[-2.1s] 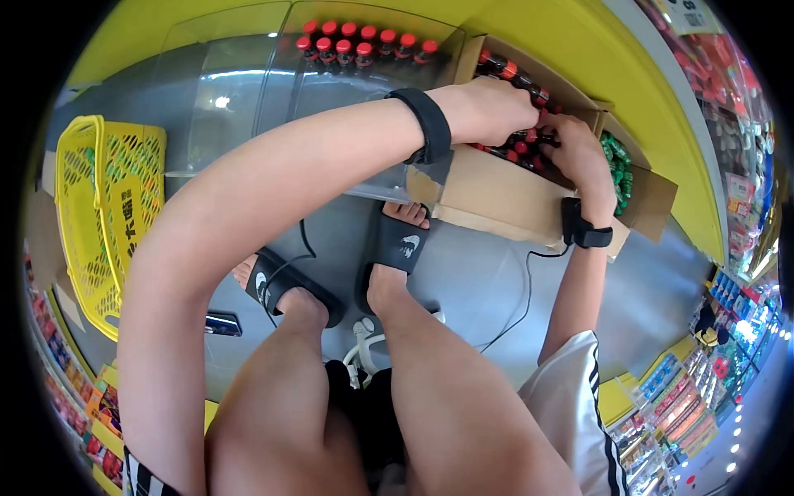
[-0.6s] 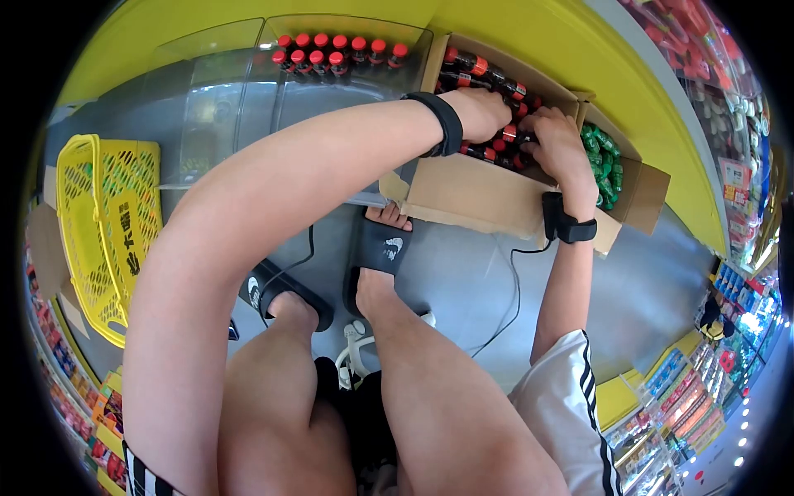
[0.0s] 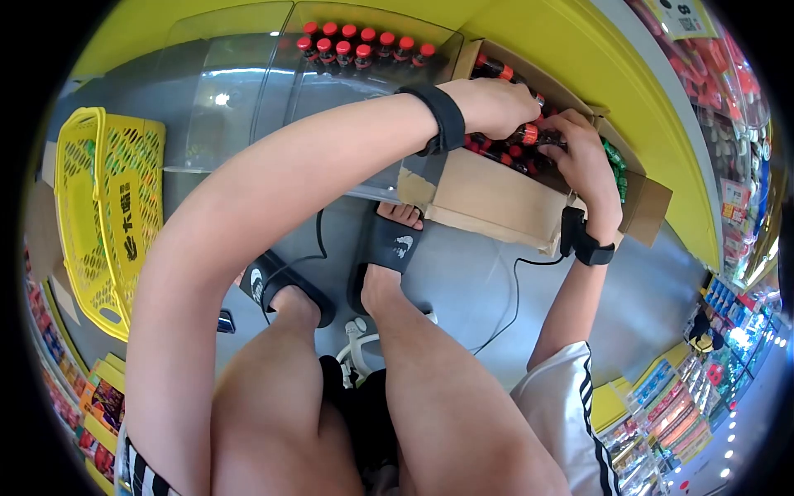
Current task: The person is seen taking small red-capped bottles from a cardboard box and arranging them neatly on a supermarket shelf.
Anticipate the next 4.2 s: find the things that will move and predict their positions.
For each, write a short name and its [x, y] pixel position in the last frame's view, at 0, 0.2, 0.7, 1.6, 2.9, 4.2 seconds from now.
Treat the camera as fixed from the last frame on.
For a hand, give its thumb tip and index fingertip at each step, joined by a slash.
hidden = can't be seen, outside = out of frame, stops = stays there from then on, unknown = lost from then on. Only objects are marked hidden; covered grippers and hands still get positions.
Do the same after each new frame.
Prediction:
small red-capped cola bottle: [531, 134] [520, 121] [466, 96] [397, 89] [378, 74] [379, 66]
left hand: [493, 120]/[508, 116] [490, 107]/[501, 99] [451, 77]/[455, 53] [395, 104]/[402, 71] [385, 90]/[374, 69] [378, 79]/[390, 63]
right hand: [545, 146]/[545, 124] [535, 139]/[537, 115] [474, 118]/[485, 88] [418, 109]/[427, 84] [378, 61]/[381, 51] [380, 55]/[386, 42]

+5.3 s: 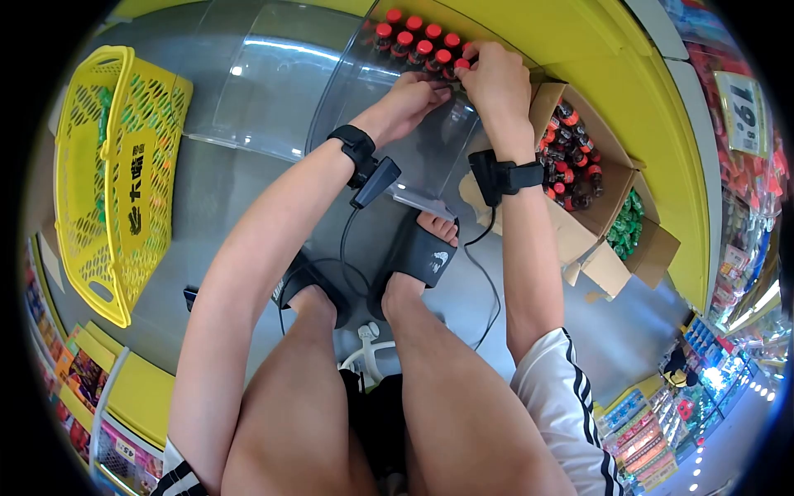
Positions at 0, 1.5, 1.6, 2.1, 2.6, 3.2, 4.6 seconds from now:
left hand: [443, 94]/[442, 72] [446, 94]/[451, 85] [460, 96]/[466, 85] [542, 153]/[548, 143] [539, 160]/[540, 153] [539, 171]/[542, 168] [540, 193]/[559, 170]
right hand: [463, 65]/[469, 56] [446, 41]/[450, 37] [444, 51]/[448, 42] [563, 163]/[569, 157] [570, 183]/[571, 169] [547, 178]/[544, 150] [554, 170]/[547, 143]

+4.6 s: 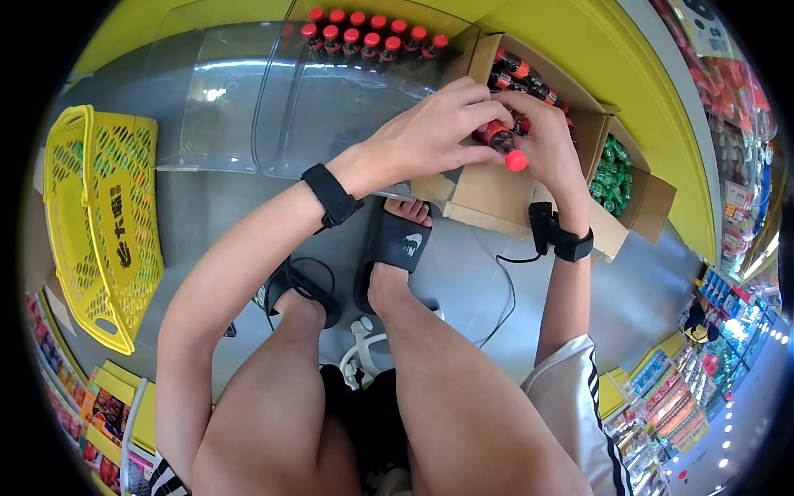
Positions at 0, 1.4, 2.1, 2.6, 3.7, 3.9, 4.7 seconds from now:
small red-capped cola bottle: [498, 135] [434, 95] [419, 83] [409, 69] [401, 68] [402, 68] [407, 57]
left hand: [492, 151]/[507, 122] [440, 110]/[438, 74] [427, 96]/[414, 73] [415, 83]/[403, 59] [405, 80]/[392, 65] [409, 79]/[398, 70] [402, 73]/[403, 60]
right hand: [506, 124]/[491, 97] [473, 99]/[475, 73] [437, 75]/[433, 61] [421, 65]/[424, 54] [411, 57]/[413, 44] [414, 56]/[417, 43] [417, 48]/[415, 40]

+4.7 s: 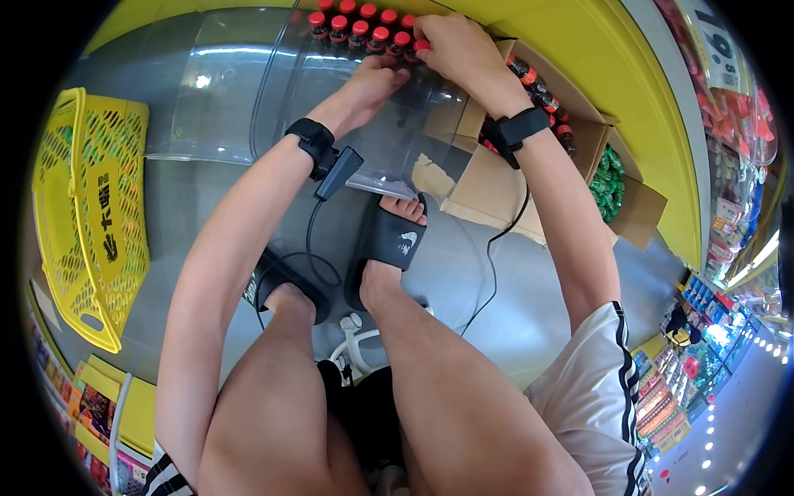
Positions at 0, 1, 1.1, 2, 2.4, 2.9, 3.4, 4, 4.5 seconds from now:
left hand: [407, 70]/[407, 56] [400, 79]/[405, 65] [401, 78]/[407, 63] [362, 64]/[354, 45] [366, 61]/[368, 38] [395, 81]/[396, 65] [406, 76]/[408, 55] [401, 75]/[404, 58] [399, 76]/[400, 60]

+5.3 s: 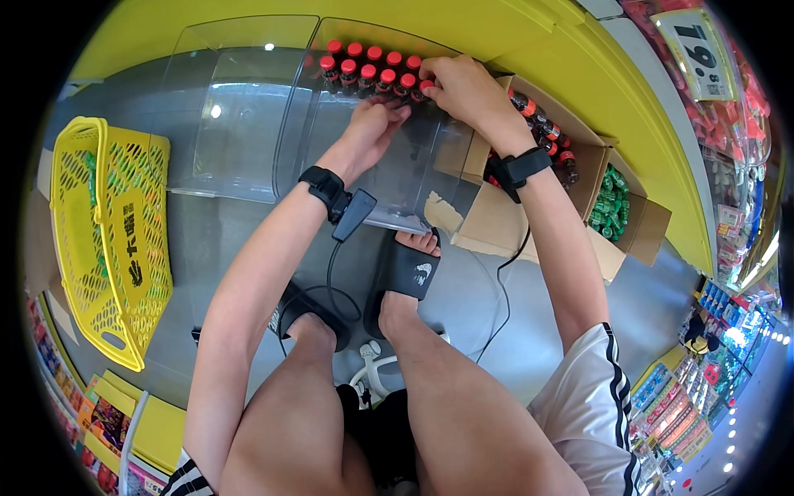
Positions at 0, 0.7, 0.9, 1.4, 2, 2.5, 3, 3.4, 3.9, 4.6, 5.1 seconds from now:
small red-capped cola bottle: hidden hidden hidden hidden hidden hidden hidden [515, 143] [513, 139] [453, 126] [444, 115]
left hand: [399, 110]/[402, 88] [396, 110]/[396, 90] [396, 113]/[394, 97] [469, 124]/[465, 118] [502, 153]/[503, 152] [492, 135]/[495, 134] [492, 139]/[508, 136] [521, 153]/[526, 130] [502, 156]/[523, 113] [452, 138]/[458, 101] [443, 129]/[436, 106]
right hand: [428, 85]/[429, 73] [428, 85]/[431, 76] [428, 83]/[432, 73] [474, 101]/[475, 95] [533, 156]/[531, 148] [517, 155]/[515, 146] [513, 159]/[516, 144] [511, 166]/[514, 146] [510, 150]/[511, 127] [476, 116]/[483, 96] [459, 106]/[461, 83]

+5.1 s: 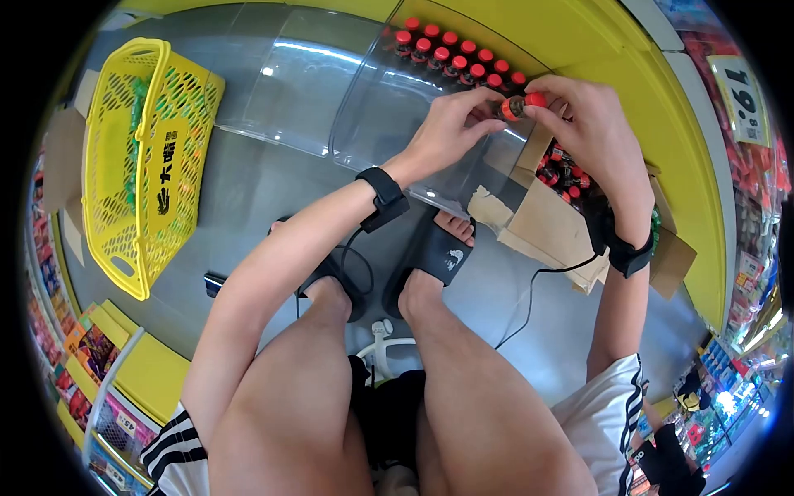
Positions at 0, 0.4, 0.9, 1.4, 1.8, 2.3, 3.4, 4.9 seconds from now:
small red-capped cola bottle: [512, 108] [508, 99] [503, 95] [504, 102] [500, 103] stops
left hand: [507, 122]/[503, 99] [503, 116]/[497, 93] [500, 111]/[492, 90] [496, 121]/[489, 97] [500, 118]/[506, 100] [488, 114]/[499, 96] stops
right hand: [531, 101]/[535, 81] [528, 89]/[529, 73] [517, 88]/[521, 75] [515, 93]/[520, 81] [511, 98]/[512, 85] [511, 98]/[514, 85] [511, 93]/[517, 79] [511, 93]/[516, 76]

